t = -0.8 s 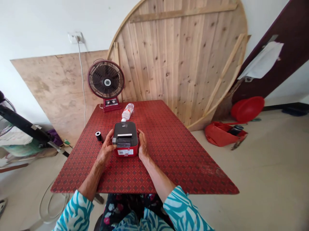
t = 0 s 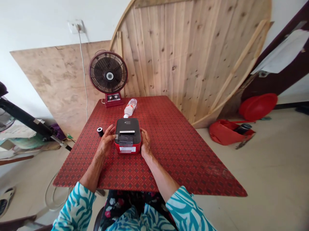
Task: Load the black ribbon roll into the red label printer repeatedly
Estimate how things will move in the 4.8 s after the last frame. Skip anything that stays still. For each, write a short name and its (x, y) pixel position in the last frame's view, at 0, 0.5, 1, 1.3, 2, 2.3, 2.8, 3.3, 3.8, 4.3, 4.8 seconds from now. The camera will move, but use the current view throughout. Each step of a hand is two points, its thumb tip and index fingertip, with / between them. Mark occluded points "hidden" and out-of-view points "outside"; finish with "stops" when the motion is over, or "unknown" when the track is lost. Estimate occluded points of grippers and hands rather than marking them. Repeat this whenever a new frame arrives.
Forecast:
black ribbon roll: (100, 132) (100, 132) (100, 132) (100, 132) (100, 132) (100, 132) (100, 132) (100, 132) (94, 133) (115, 125) (129, 124)
black ribbon roll: hidden hidden (128, 127) (128, 127) (128, 127) (110, 115) (108, 121) stops
left hand: (115, 136)/(114, 125) (116, 136)/(115, 127) (116, 136)/(116, 127) (122, 128)/(124, 127) (125, 130)/(128, 126) (109, 119)/(109, 114) (108, 122)/(106, 120) (99, 132)/(98, 126) (97, 133)/(94, 131) (117, 128)/(113, 120) (131, 127)/(126, 123)

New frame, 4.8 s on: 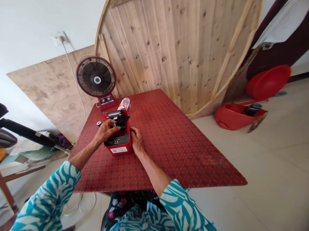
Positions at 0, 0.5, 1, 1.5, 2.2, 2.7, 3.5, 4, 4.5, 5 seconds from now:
black ribbon roll: (119, 125) (109, 128) (102, 133) (109, 131) (120, 131) stops
left hand: (120, 128)/(116, 125) (110, 130)/(112, 125) (105, 137)/(109, 131) (111, 133)/(113, 126) (122, 134)/(125, 128) (116, 137)/(119, 134) (114, 137)/(121, 136) (124, 138)/(126, 139) (118, 136)/(120, 140) (116, 138)/(121, 142)

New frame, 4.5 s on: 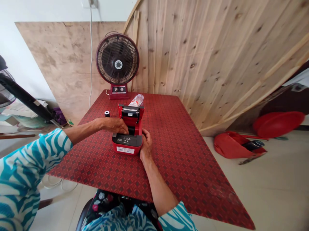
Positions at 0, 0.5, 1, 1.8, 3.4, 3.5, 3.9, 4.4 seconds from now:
black ribbon roll: (130, 131) (131, 130) (131, 130) (130, 132) (126, 125) (126, 125) hidden hidden
left hand: (127, 133)/(127, 137) (123, 134)/(127, 140) (124, 133)/(126, 138) (125, 129)/(131, 131) (120, 149)/(125, 149) (119, 149)/(125, 149) (119, 149)/(125, 150) (116, 127)/(114, 120)
right hand: (142, 134)/(141, 129) (142, 134)/(141, 129) (142, 134)/(141, 129) (142, 134)/(141, 129) (147, 119)/(146, 114) unknown

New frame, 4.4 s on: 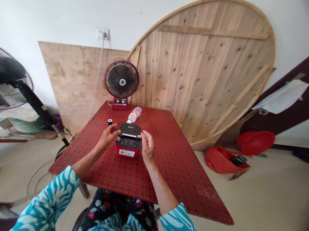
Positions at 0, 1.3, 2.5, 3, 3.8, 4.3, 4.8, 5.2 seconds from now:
black ribbon roll: hidden hidden (131, 134) (135, 134) (101, 134) stops
black ribbon roll: (110, 123) (110, 123) (110, 123) (110, 123) (110, 123) (110, 124) (109, 118) (128, 132)
left hand: (120, 131)/(118, 126) (118, 139)/(121, 130) (133, 137)/(132, 133) (130, 137)/(130, 133) (102, 137)/(101, 133) (109, 125)/(111, 121) (110, 121)/(112, 119) (128, 133)/(132, 130)

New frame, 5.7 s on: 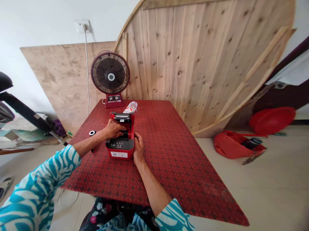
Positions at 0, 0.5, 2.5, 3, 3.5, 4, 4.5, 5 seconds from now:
left hand: (122, 134)/(126, 133) (122, 139)/(125, 138) (116, 157)/(122, 154) (115, 161)/(121, 158) (112, 133)/(111, 124) (110, 139)/(113, 133) (110, 140)/(112, 131) (110, 139)/(112, 131)

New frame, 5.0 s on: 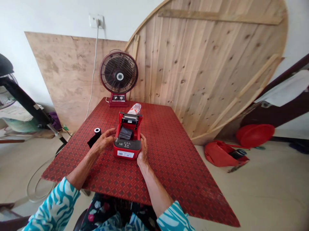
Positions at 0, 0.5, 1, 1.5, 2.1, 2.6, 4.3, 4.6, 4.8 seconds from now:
black ribbon roll: (127, 133) (129, 131) (126, 129) (126, 129) (126, 130) (125, 131) (106, 122) stops
left hand: (117, 138)/(118, 129) (131, 135)/(135, 130) (123, 129)/(124, 130) (127, 130)/(130, 130) (128, 131)/(128, 130) (127, 132)/(130, 131) (107, 122)/(105, 120) (104, 121)/(103, 118) (95, 129)/(95, 122)

